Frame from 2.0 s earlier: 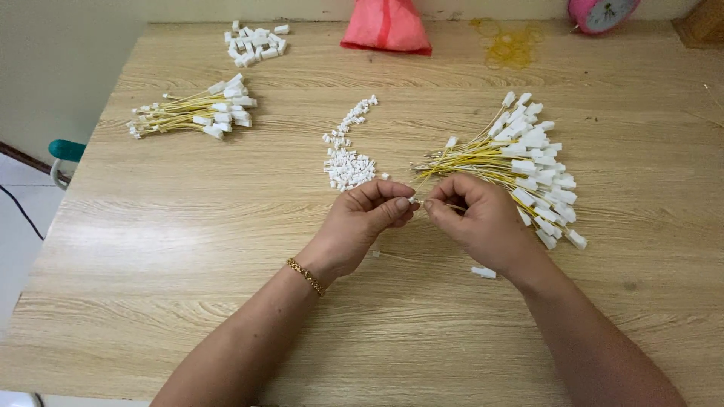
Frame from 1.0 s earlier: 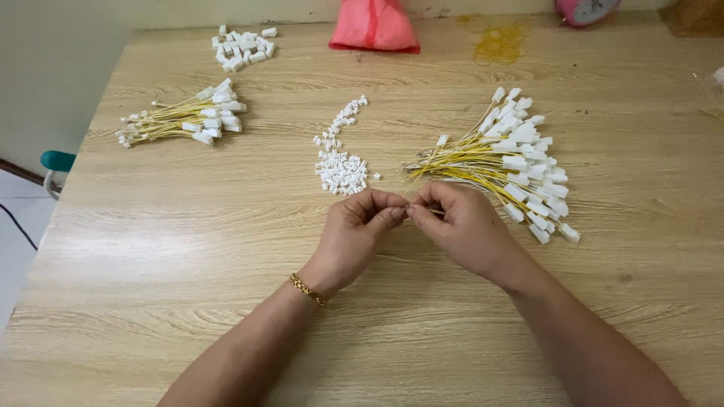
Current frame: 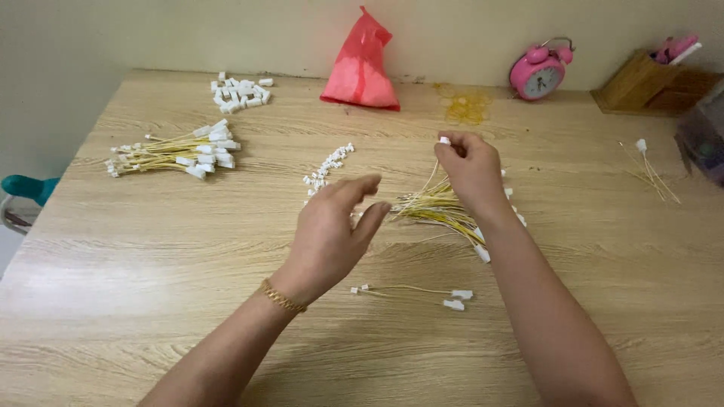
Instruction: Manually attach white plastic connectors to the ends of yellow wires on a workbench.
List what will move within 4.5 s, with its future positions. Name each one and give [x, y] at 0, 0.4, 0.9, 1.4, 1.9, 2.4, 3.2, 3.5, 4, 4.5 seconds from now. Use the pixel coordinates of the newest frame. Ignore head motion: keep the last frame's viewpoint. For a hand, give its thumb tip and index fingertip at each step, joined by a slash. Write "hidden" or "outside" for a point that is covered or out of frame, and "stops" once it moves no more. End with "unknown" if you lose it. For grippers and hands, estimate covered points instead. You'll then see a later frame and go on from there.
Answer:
yellow wire with white plug: [431, 177] [430, 189] [416, 212] [422, 212] [420, 212] [417, 216] [416, 216] [415, 219] [413, 221] [412, 225]
small white connector: hidden hidden hidden hidden hidden hidden hidden [362, 220] [374, 227] [376, 225]
left hand: [384, 205]/[375, 182] [423, 196]/[424, 191] [390, 216]/[390, 216] [380, 216]/[384, 212] [377, 213]/[381, 211] [376, 215]/[376, 217] [367, 215]/[359, 212] [367, 225]/[369, 216] [376, 234]/[381, 217] [367, 227]/[374, 218]
right hand: [437, 147]/[443, 137] [442, 180]/[446, 175] [411, 210]/[415, 192] [399, 215]/[400, 217] [399, 214]/[399, 216] [394, 216]/[394, 214] [395, 217]/[396, 222] [394, 219]/[393, 224] [394, 221]/[391, 226] [391, 226]/[393, 230]

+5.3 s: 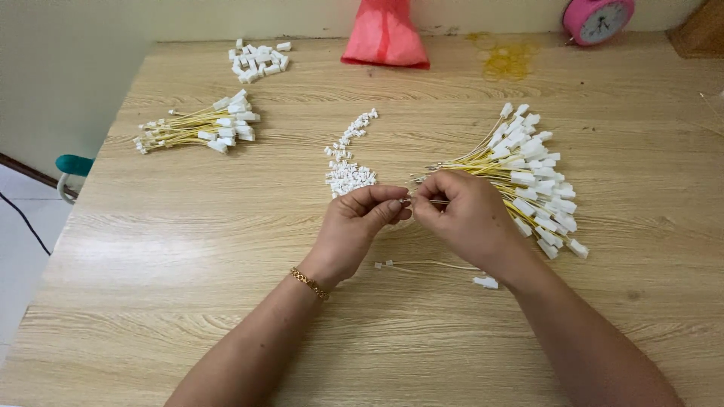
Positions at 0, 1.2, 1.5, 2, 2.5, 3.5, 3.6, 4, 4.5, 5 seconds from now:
yellow wire with white plug: [440, 201] [442, 202] [440, 200] [442, 198] [443, 198] [440, 204] [439, 205] [439, 203] [431, 213] [441, 267]
left hand: [394, 202]/[404, 193] [397, 203]/[404, 203] [398, 205]/[404, 202] [386, 198]/[396, 192] [388, 197]/[401, 193] [394, 201]/[404, 195] [395, 201]/[404, 195] [395, 200]/[405, 196] [399, 217]/[405, 214] [401, 235]/[402, 223]
right hand: [415, 204]/[422, 204] [417, 204]/[419, 206] [419, 198]/[416, 204] [417, 199]/[419, 205] [417, 198]/[419, 205] [414, 202]/[421, 208] [414, 203]/[419, 210] [415, 203]/[418, 209] [443, 196]/[442, 198] [536, 160]/[516, 144]

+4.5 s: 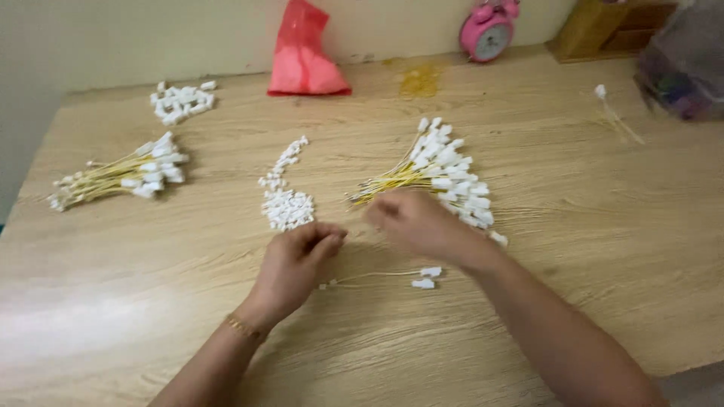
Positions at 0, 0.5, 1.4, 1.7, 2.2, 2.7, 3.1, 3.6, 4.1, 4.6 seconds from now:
yellow wire with white plug: [364, 230] [378, 281] stops
yellow wire with white plug: hidden [403, 173] [383, 199] [386, 207] [372, 213] [377, 213] [374, 220] [376, 218] [372, 220] [370, 221]
left hand: [334, 238]/[340, 234] [337, 257]/[338, 244] [372, 209]/[378, 207] [333, 223]/[338, 224] [336, 226]/[342, 217] [334, 223]/[337, 216] [335, 224]/[339, 223] [255, 223]/[249, 210] [306, 227]/[306, 224] [310, 224]/[315, 219]
right hand: [371, 212]/[372, 213] [453, 165]/[434, 153] [412, 203]/[407, 192] [431, 211]/[431, 183] [348, 219]/[347, 216] [354, 217]/[352, 216] [350, 225]/[348, 220] [353, 222]/[358, 225] [348, 224]/[352, 228] [347, 226]/[348, 229]

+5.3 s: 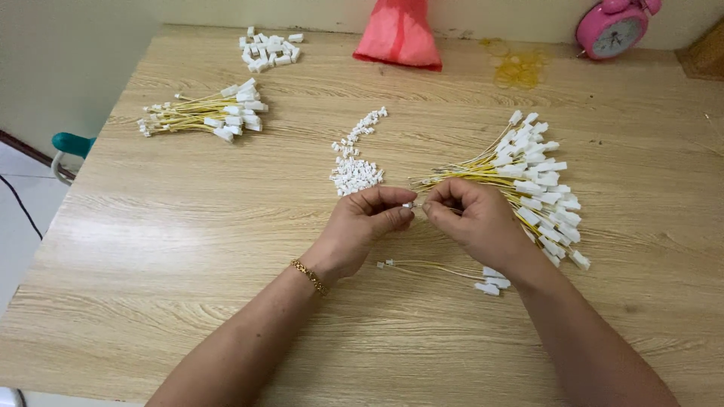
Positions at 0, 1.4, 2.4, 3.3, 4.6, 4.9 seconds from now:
yellow wire with white plug: [452, 208] [449, 210] [447, 210] [452, 259] stops
small white connector: [407, 206] [410, 205] [414, 205] [395, 256] stops
left hand: [404, 211]/[412, 197] [402, 206]/[410, 198] [406, 209]/[415, 202] [408, 232]/[414, 226] [442, 210]/[448, 190] [442, 199]/[446, 182]
right hand: [426, 208]/[427, 210] [428, 209]/[428, 211] [425, 208]/[419, 212] [503, 175]/[500, 159] [513, 159]/[511, 146] [510, 154]/[502, 141]

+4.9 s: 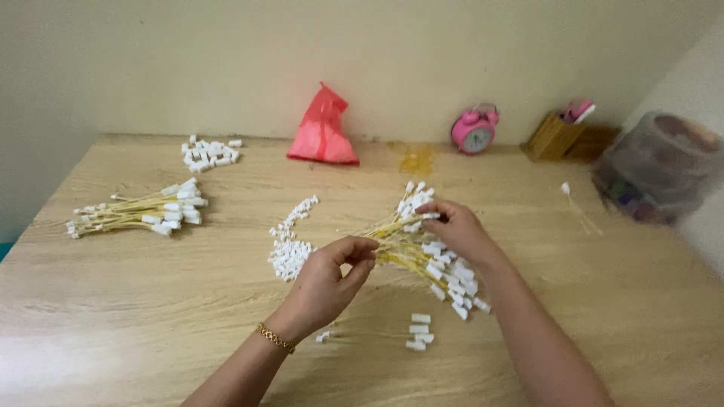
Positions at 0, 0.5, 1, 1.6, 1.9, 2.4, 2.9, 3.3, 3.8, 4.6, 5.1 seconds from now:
yellow wire with white plug: [396, 225] [392, 181] [398, 242] [396, 243] [400, 241] [399, 242] [398, 240] [400, 240] [399, 242] [385, 254] [383, 257]
left hand: [372, 263]/[375, 250] [363, 238]/[356, 212] [365, 250]/[371, 248] [362, 243]/[362, 242] [358, 241]/[363, 239] [359, 239]/[362, 234] [362, 238]/[362, 238] [358, 235]/[366, 233] [362, 242]/[365, 237] [307, 245]/[309, 251] [310, 278]/[302, 274]
right hand: [424, 225]/[417, 216] [420, 195]/[418, 183] [411, 244]/[403, 239] [373, 244]/[372, 238] [378, 241]/[377, 241] [378, 242]/[377, 244] [378, 241]/[377, 240] [380, 239]/[380, 242] [380, 241]/[381, 244] [365, 256]/[365, 260] [361, 259]/[363, 264]

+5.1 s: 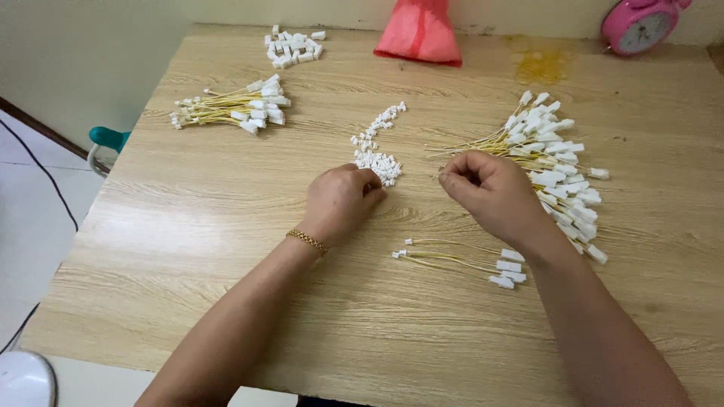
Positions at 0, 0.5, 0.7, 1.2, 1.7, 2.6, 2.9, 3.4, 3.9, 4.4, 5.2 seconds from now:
yellow wire with white plug: [471, 177] [468, 181] [468, 183] [466, 185] [468, 186] [458, 192] [452, 192] [459, 236] [462, 228] stops
yellow wire with white plug: hidden [550, 167] [550, 167] [550, 167] [550, 167] [550, 167] [550, 167] [550, 167] [539, 156] [487, 173] [458, 184]
small white connector: hidden hidden [423, 180] [429, 183] [423, 182] [428, 187] [425, 191] [421, 198] [418, 206] [414, 214] [414, 214]
left hand: [383, 194]/[375, 189] [410, 171]/[418, 164] [410, 175]/[423, 170] [419, 184]/[429, 182] [410, 177]/[424, 176] [417, 185]/[425, 181] [415, 185]/[423, 183] [409, 234]/[412, 229] [462, 204]/[461, 183] [438, 186]/[436, 181] [421, 186]/[418, 186]
right hand: [444, 178]/[444, 184] [442, 181]/[443, 188] [443, 184]/[444, 190] [440, 183]/[439, 187] [440, 185]/[442, 190] [434, 189]/[438, 195] [430, 187]/[429, 194] [597, 161]/[600, 149] [589, 159]/[594, 146] [534, 179]/[536, 158] [435, 183]/[435, 175]

